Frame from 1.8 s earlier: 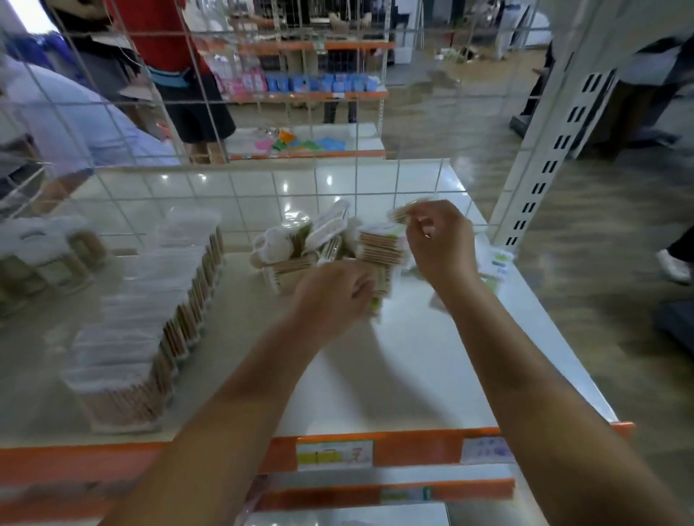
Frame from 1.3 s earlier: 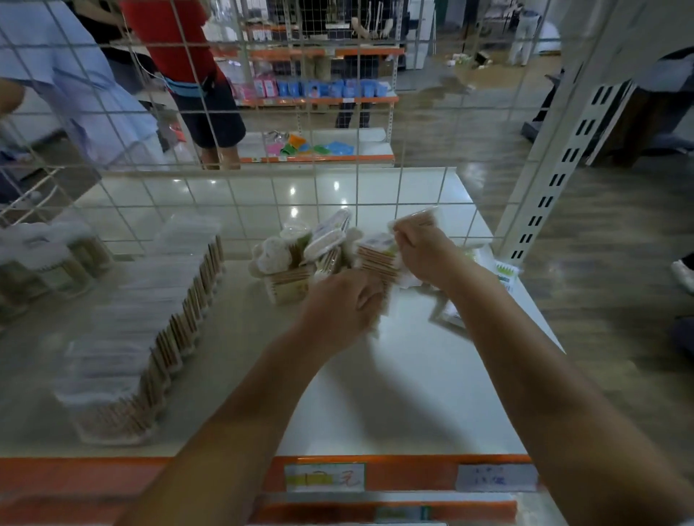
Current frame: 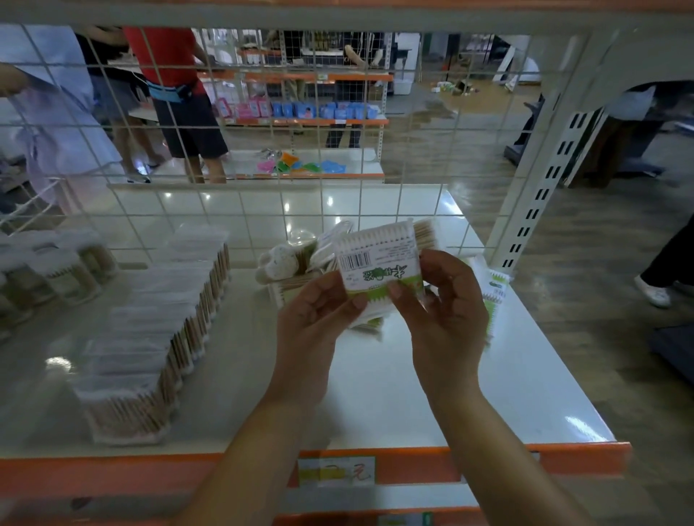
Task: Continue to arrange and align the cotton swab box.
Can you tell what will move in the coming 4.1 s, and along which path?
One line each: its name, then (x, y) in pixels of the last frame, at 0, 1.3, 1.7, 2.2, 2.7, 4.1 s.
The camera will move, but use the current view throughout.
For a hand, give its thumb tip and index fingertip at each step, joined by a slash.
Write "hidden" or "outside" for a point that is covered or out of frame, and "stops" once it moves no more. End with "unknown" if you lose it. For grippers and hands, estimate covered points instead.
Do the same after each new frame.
flat cotton swab pack with green label: (378, 261) (374, 277) (375, 280) (334, 308) (245, 344) (125, 419)
left hand: (371, 304)/(360, 269) (356, 299)/(364, 272) (354, 299)/(368, 278) (321, 327)/(332, 305) (236, 390)/(237, 361) (62, 443)/(100, 409)
right hand: (390, 287)/(416, 256) (401, 303)/(403, 291) (397, 308)/(405, 297) (351, 324)/(348, 298) (233, 360)/(258, 346) (135, 435)/(133, 401)

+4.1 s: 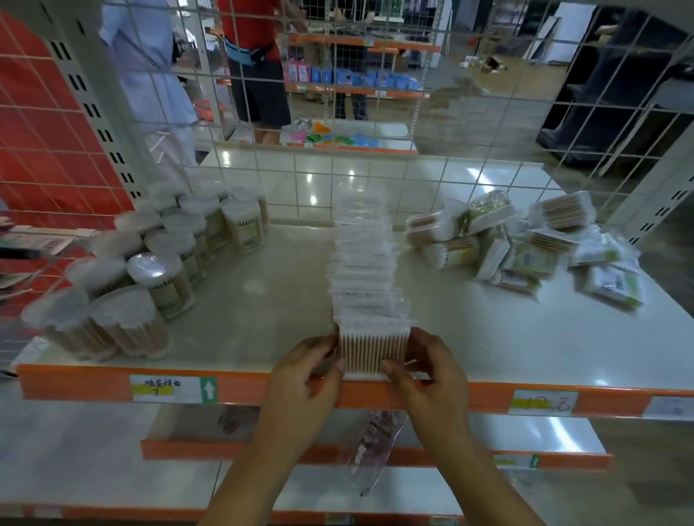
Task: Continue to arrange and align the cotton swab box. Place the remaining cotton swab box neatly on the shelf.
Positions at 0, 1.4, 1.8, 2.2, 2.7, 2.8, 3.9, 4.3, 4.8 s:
flat cotton swab pack with green label: (373, 347) (406, 194) (415, 201) (425, 204) (413, 208) (412, 213) (415, 212) (415, 218) (405, 219)
round clear cotton swab tub: (430, 227) (430, 227) (423, 242) (446, 259) (467, 269) (471, 272) (461, 277) stops
left hand: (347, 360)/(349, 338) (397, 197)/(391, 170) (406, 203)/(402, 178) (417, 204)/(412, 181) (405, 206)/(401, 181) (401, 209)/(401, 187) (403, 189)/(405, 186) (393, 196)/(393, 188) (391, 198)/(389, 204)
right hand: (379, 362)/(397, 331) (418, 234)/(422, 199) (430, 266)/(414, 229) (474, 285)/(440, 242) (449, 249)/(451, 245) (446, 245)/(454, 249) (422, 205)/(432, 204) (426, 205)/(435, 200) (420, 207)/(431, 207)

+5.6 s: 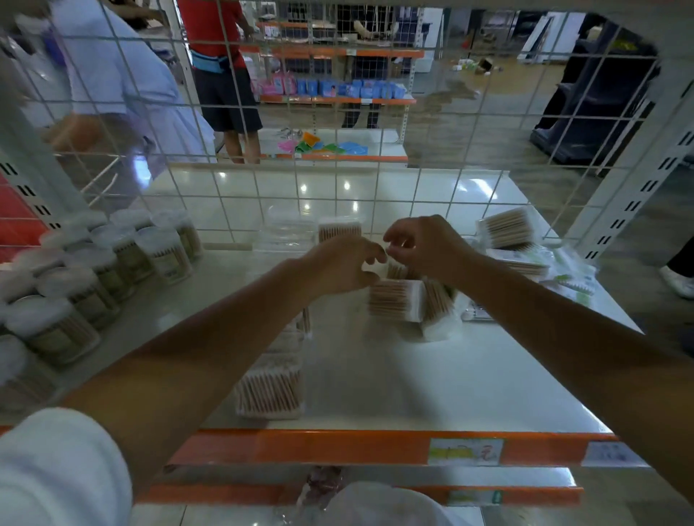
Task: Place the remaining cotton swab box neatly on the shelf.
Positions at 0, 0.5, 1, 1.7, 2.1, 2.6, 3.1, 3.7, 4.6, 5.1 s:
round clear cotton swab tub: (397, 299) (387, 298) (419, 278) (368, 258) (286, 255) (167, 267) (124, 273) (139, 291) (144, 271) (145, 272)
left hand: (378, 274)/(385, 253) (388, 286)/(385, 263) (419, 259)/(388, 238) (349, 262)/(350, 240) (266, 283)/(264, 225) (171, 304)/(157, 239) (138, 307)/(102, 240) (64, 301)/(77, 281) (41, 309)/(75, 302) (86, 282)/(100, 271)
right hand: (386, 247)/(384, 236) (393, 292)/(395, 277) (427, 279)/(426, 273) (385, 270)/(385, 265) (302, 263)/(303, 247) (156, 275)/(159, 258) (90, 292)/(122, 227) (118, 304)/(142, 265) (126, 285)/(155, 249) (122, 281)/(138, 245)

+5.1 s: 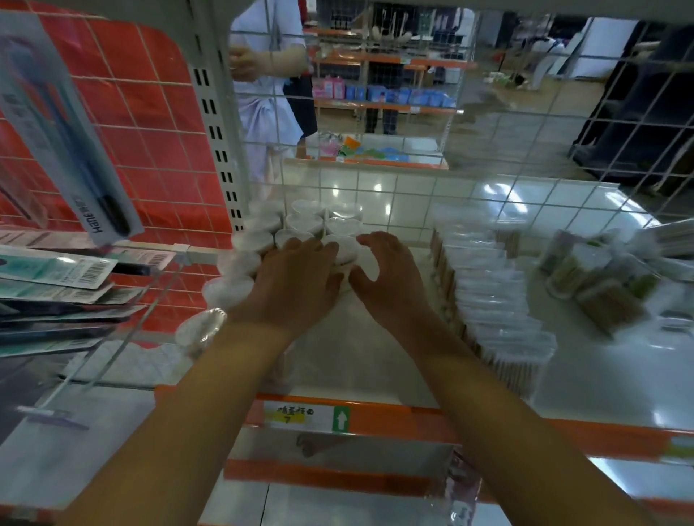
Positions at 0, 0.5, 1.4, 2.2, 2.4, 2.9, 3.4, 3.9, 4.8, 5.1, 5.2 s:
round clear cotton swab tub: (614, 307) (614, 307) (614, 307) (602, 308) (594, 302) (585, 301) (671, 273) (671, 271) outside outside outside
left hand: (344, 265)/(336, 256) (417, 271)/(405, 239) (559, 279)/(537, 247) (630, 306)/(606, 296) (628, 319)/(600, 313) (621, 322)/(575, 325) outside outside outside outside outside
right hand: (351, 267)/(358, 234) (436, 259)/(435, 224) (559, 279)/(549, 250) (646, 284)/(628, 273) (635, 284)/(624, 265) (633, 300)/(619, 287) outside outside outside outside outside

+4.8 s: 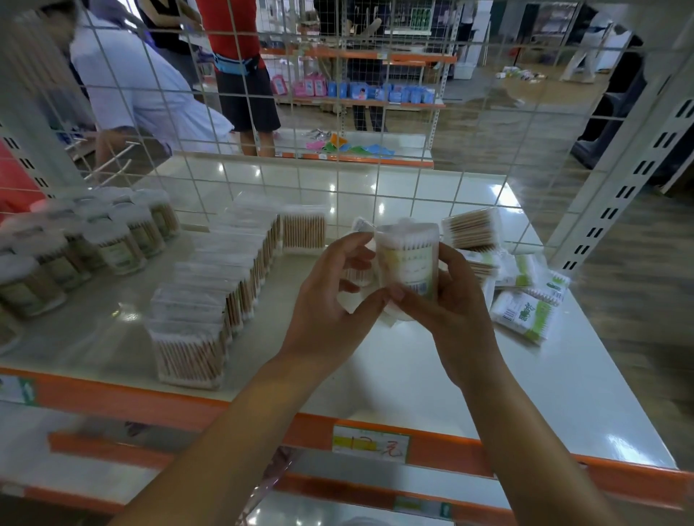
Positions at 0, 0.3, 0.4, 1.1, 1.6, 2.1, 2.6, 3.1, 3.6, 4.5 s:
round clear cotton swab tub: (408, 267) (388, 276) (373, 283) (206, 255) (86, 245) (87, 257) (77, 261) (71, 261) (82, 263) (87, 265)
left hand: (396, 284)/(376, 230) (394, 283)/(382, 223) (392, 290)/(388, 238) (218, 263)/(235, 216) (103, 249)/(108, 212) (100, 262)/(111, 227) (88, 266)/(103, 227) (70, 265)/(72, 254) (85, 257)/(104, 230) (81, 254)/(102, 217)
right hand: (392, 294)/(407, 244) (373, 309)/(394, 251) (360, 314)/(381, 258) (236, 283)/(258, 240) (111, 273)/(143, 232) (18, 273)/(59, 232) (4, 281)/(47, 240) outside/(43, 250) (2, 295)/(49, 254) (20, 284)/(61, 242)

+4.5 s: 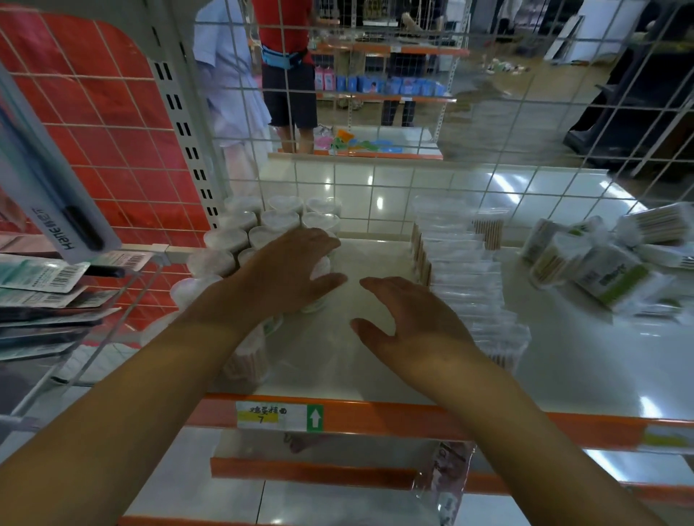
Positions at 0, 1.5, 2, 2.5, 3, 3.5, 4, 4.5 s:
round clear cotton swab tub: (558, 260) (558, 260) (558, 260) (554, 260) (578, 273) (666, 297) (692, 290) (666, 283)
left hand: (350, 273)/(344, 232) (654, 319)/(641, 283) (583, 279)/(574, 249) (558, 281)/(536, 243) (565, 286)/(542, 254) (687, 300)/(650, 286) outside/(688, 282) outside/(667, 264)
right hand: (346, 310)/(350, 262) (682, 317)/(656, 281) (657, 282)/(635, 258) (573, 260)/(558, 217) (593, 259)/(579, 238) outside/(690, 254) outside (692, 283)/(678, 244)

